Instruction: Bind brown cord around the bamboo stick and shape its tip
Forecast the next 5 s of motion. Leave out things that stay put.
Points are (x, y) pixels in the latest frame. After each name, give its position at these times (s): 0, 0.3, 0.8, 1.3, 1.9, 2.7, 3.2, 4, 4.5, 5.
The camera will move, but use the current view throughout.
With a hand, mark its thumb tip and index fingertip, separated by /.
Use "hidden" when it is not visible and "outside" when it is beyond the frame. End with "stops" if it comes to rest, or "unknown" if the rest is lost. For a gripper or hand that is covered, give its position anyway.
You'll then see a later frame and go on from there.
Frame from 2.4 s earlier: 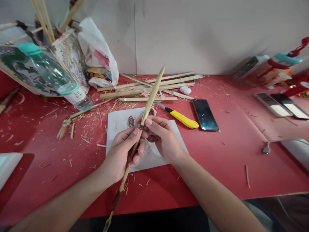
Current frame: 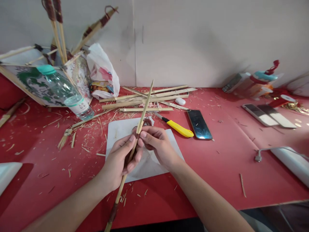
pointed bamboo stick: (134, 146) (133, 146) (133, 145) (142, 142) (146, 137) (140, 142) (136, 127) (142, 124) (142, 124) (137, 123)
brown cord: (147, 124) (147, 123) (146, 122) (149, 142) (145, 138) (141, 139) (143, 129) (145, 127) (145, 126) (143, 125)
left hand: (137, 134)/(140, 145) (136, 136)/(141, 143) (138, 134)/(140, 141) (148, 124)/(149, 136) (154, 115)/(152, 119) (152, 118)/(148, 116) unknown
right hand: (139, 132)/(135, 134) (139, 131)/(135, 134) (139, 130)/(136, 135) (149, 124)/(149, 133) (154, 121)/(153, 128) (150, 122)/(151, 129) (138, 96)/(141, 105) (145, 92)/(148, 102) (145, 92)/(148, 102) (141, 88)/(141, 101)

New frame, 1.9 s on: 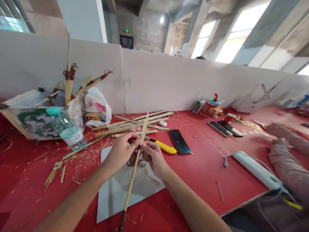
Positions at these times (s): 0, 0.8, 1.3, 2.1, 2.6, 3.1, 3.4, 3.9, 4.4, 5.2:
pointed bamboo stick: (137, 159) (132, 163) (129, 150) (133, 148) (133, 147) (130, 147) (127, 144) (125, 143) (127, 144) (125, 142)
brown cord: (137, 159) (133, 160) (134, 151) (136, 149) (136, 148) (134, 149) (134, 147) (135, 145) stops
right hand: (142, 144)/(142, 149) (139, 145)/(141, 151) (129, 127)/(132, 132) (134, 123)/(136, 129) (134, 124)/(137, 130) (131, 123)/(132, 130) (132, 123)/(130, 130) (130, 128)/(127, 130) (130, 129)/(129, 133) (131, 128)/(128, 129)

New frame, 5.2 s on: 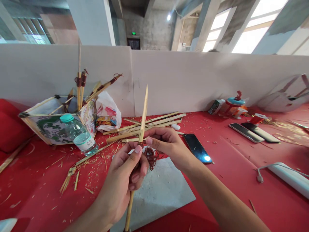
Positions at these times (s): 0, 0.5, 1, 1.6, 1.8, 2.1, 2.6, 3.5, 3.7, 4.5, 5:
brown cord: (151, 157) (154, 158) (156, 161) (158, 164) (157, 165) (157, 168) (157, 167) (155, 167) (155, 168) (159, 171) (159, 171)
left hand: (144, 145)/(142, 153) (143, 144)/(138, 150) (137, 144)/(132, 149) (142, 146)/(142, 157) (141, 146)/(144, 163) (143, 149)/(144, 171) (142, 148)/(150, 175) (144, 146)/(145, 153) (138, 145)/(138, 153) (142, 145)/(140, 155) (144, 146)/(144, 157)
right hand: (145, 139)/(141, 139) (146, 147)/(147, 149) (143, 144)/(143, 157) (140, 146)/(138, 147) (139, 149)/(137, 154) (142, 154)/(134, 155) (143, 152)/(139, 150) (146, 143)/(137, 140) (144, 144)/(137, 142) (141, 148)/(139, 143) (142, 146)/(141, 148)

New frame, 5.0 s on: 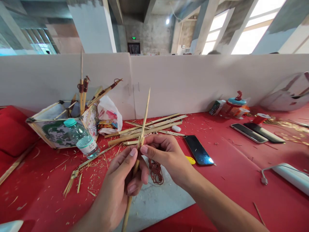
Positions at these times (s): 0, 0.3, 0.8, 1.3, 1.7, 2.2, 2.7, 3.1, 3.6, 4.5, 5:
right hand: (139, 148)/(140, 150) (141, 147)/(138, 149) (141, 149)/(139, 147) (142, 148)/(141, 152) (140, 147)/(143, 149) (143, 143)/(145, 147) (138, 147)/(138, 143) (139, 150)/(138, 151) (140, 147)/(133, 150) (140, 150)/(134, 152) (142, 151)/(143, 150)

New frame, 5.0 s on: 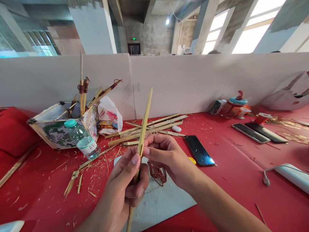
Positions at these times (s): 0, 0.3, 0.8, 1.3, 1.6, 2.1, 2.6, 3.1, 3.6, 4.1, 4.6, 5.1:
left hand: (141, 151)/(143, 162) (141, 149)/(138, 164) (143, 149)/(140, 166) (141, 151)/(137, 166) (145, 151)/(140, 163) (141, 154)/(143, 168) (144, 154)/(140, 160) (142, 153)/(141, 159) (140, 151)/(137, 161) (141, 152)/(136, 158) stops
right hand: (141, 152)/(143, 151) (142, 148)/(146, 151) (145, 141)/(149, 143) (138, 152)/(135, 148) (140, 150)/(138, 150) (139, 153)/(134, 156) (140, 151)/(141, 149) (141, 148)/(139, 147) (140, 148)/(137, 147) (138, 152)/(140, 151) (142, 147)/(144, 145) (140, 149)/(143, 149)

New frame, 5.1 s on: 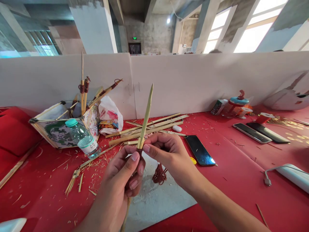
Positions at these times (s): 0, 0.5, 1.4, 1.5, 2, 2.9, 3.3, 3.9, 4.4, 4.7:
left hand: (143, 151)/(137, 157) (142, 150)/(138, 159) (141, 151)/(137, 162) (143, 152)/(139, 161) (140, 153)/(137, 161) (148, 153)/(142, 159) (142, 152)/(144, 163) (143, 151)/(143, 160) (148, 153)/(145, 158) (145, 153)/(145, 163)
right hand: (140, 148)/(143, 148) (146, 139)/(147, 143) (138, 149)/(139, 142) (138, 148)/(135, 147) (140, 148)/(138, 152) (142, 149)/(142, 148) (142, 148)/(135, 147) (143, 147)/(140, 150) (142, 147)/(146, 149) (144, 147)/(142, 150)

